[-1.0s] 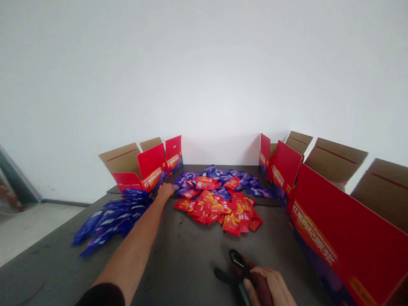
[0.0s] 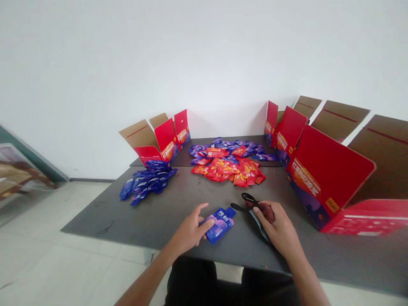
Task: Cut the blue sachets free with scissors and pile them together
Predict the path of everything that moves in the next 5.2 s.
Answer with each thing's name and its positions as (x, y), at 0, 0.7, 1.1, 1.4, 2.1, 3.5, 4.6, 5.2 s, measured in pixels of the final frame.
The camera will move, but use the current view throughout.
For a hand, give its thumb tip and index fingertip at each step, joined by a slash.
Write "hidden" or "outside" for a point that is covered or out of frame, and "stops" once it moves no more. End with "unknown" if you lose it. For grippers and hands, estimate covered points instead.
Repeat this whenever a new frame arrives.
red-brown handheld tool with black loop: (262, 216) (262, 215) (217, 228) (229, 205) (211, 235) (226, 203) (273, 214) (274, 214)
blue sachet: (219, 224) (223, 230) (219, 247) (219, 232) (220, 233) (218, 230) (220, 238) (219, 223)
left hand: (213, 219)/(209, 207) (219, 263)/(221, 241) (217, 265)/(222, 250) (217, 265)/(222, 250) (217, 263)/(221, 253) (217, 262)/(221, 249) (218, 263)/(225, 250) (212, 231)/(204, 242)
right hand: (256, 209)/(259, 205) (255, 208)/(260, 204) (214, 225)/(215, 217) (224, 204)/(226, 199) (208, 230)/(207, 222) (221, 202)/(222, 197) (266, 209)/(270, 206) (268, 208)/(271, 205)

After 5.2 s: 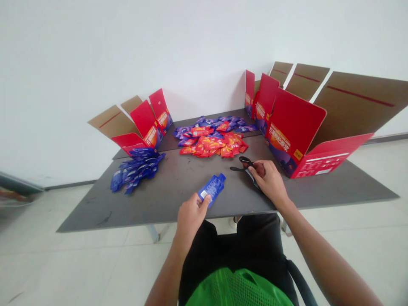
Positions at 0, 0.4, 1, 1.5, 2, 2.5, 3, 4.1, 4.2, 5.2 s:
red-brown handheld tool with black loop: (256, 173) (255, 172) (218, 175) (216, 175) (215, 176) (213, 183) (209, 195) (236, 158) (236, 159) (233, 162)
blue sachet: (212, 189) (215, 194) (212, 194) (211, 195) (211, 195) (211, 198) (211, 205) (175, 202) (137, 196) (122, 174)
left hand: (208, 196)/(202, 207) (214, 214)/(211, 201) (214, 219)/(218, 210) (215, 220)/(217, 210) (215, 219)/(217, 209) (215, 219)/(217, 210) (215, 219)/(217, 212) (169, 215)/(171, 206) (130, 207)/(129, 204) (109, 178)/(113, 178)
right hand: (251, 168)/(254, 166) (250, 168)/(253, 166) (215, 175)/(216, 171) (213, 176)/(214, 171) (211, 176)/(212, 172) (208, 183)/(208, 179) (204, 193)/(204, 188) (229, 156)/(234, 153) (229, 157)/(233, 154) (227, 162)/(232, 159)

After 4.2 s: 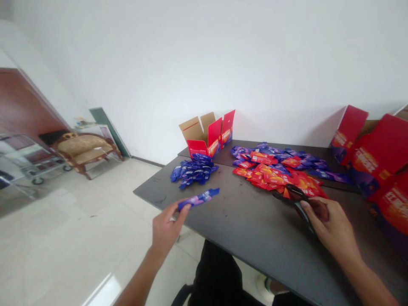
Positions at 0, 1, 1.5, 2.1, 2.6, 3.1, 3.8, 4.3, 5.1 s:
red-brown handheld tool with black loop: (312, 212) (305, 214) (304, 215) (298, 223) (294, 221) (292, 221) (303, 220) (307, 219) (270, 217)
blue sachet: (198, 200) (182, 170) (179, 172) (184, 173) (184, 173) (184, 173) hidden hidden hidden
blue sachet: hidden hidden (241, 164) (241, 164) (239, 160) (236, 162) (257, 233) (264, 238) (262, 238)
left hand: (188, 206)/(187, 201) (173, 169)/(175, 170) (175, 177)/(174, 179) (233, 203)/(226, 211) (242, 161)/(239, 158) (241, 161)/(238, 161) (258, 229)/(247, 234) (264, 245)/(258, 232) (260, 273)/(268, 267)
right hand: (303, 205)/(308, 203) (296, 210)/(301, 207) (294, 211)/(299, 208) (286, 214)/(286, 213) (286, 215)/(287, 215) (285, 217)/(287, 214) (292, 213)/(293, 212) (295, 212)/(296, 212) (262, 216)/(265, 211)

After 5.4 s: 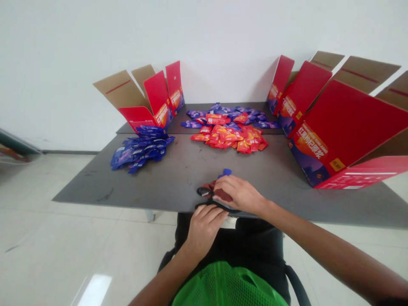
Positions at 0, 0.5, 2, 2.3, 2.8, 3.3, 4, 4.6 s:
red-brown handheld tool with black loop: (221, 195) (220, 195) (224, 174) (218, 194) (218, 195) (219, 194) (227, 165) (224, 167)
right hand: (217, 194)/(217, 187) (215, 193)/(214, 187) (219, 175)/(220, 171) (214, 192)/(212, 186) (213, 192)/(212, 186) (213, 194)/(213, 187) (221, 165)/(223, 161) (218, 168)/(219, 163)

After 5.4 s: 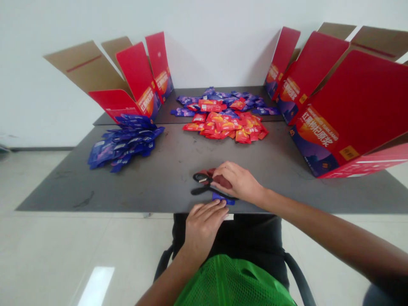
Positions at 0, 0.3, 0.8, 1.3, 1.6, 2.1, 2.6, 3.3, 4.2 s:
red-brown handheld tool with black loop: (221, 183) (234, 149) (254, 140) (250, 146) (246, 148) (244, 151) (243, 151) (240, 161) (239, 161)
blue sachet: (224, 196) (225, 186) (227, 190) (118, 172) (81, 155) (103, 151) (101, 150) (100, 155) (100, 155)
left hand: (226, 213)/(230, 210) (228, 214)/(231, 207) (233, 215)/(234, 196) (88, 185)/(96, 189) (71, 163)/(74, 169) (100, 154)/(105, 159) (94, 158)/(91, 160) (187, 116)/(182, 112) (189, 120)/(181, 115)
right hand: (212, 185)/(212, 178) (227, 146)/(228, 140) (245, 138)/(248, 133) (240, 143)/(243, 138) (237, 147)/(241, 142) (235, 150)/(238, 145) (233, 152)/(235, 147) (232, 160)/(232, 158) (234, 164)/(235, 159)

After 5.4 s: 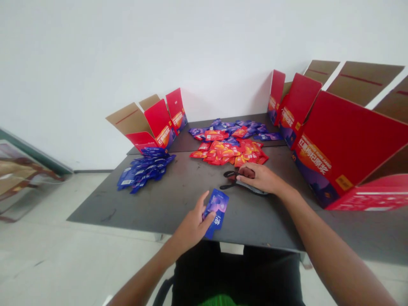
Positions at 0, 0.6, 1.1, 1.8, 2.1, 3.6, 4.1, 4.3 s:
red-brown handheld tool with black loop: (246, 177) (241, 174) (224, 186) (206, 216) (215, 191) (214, 189) (228, 173) (232, 173)
left hand: (216, 212)/(210, 192) (213, 245)/(218, 234) (209, 247)/(218, 236) (210, 246)/(218, 238) (209, 245)/(217, 237) (210, 243)/(216, 237) (210, 244)/(217, 235) (212, 245)/(218, 231)
right hand: (238, 178)/(239, 174) (232, 172)/(235, 167) (217, 188)/(219, 182) (200, 215)/(199, 209) (207, 192)/(208, 186) (207, 189)/(208, 184) (221, 171)/(223, 166) (227, 170)/(229, 165)

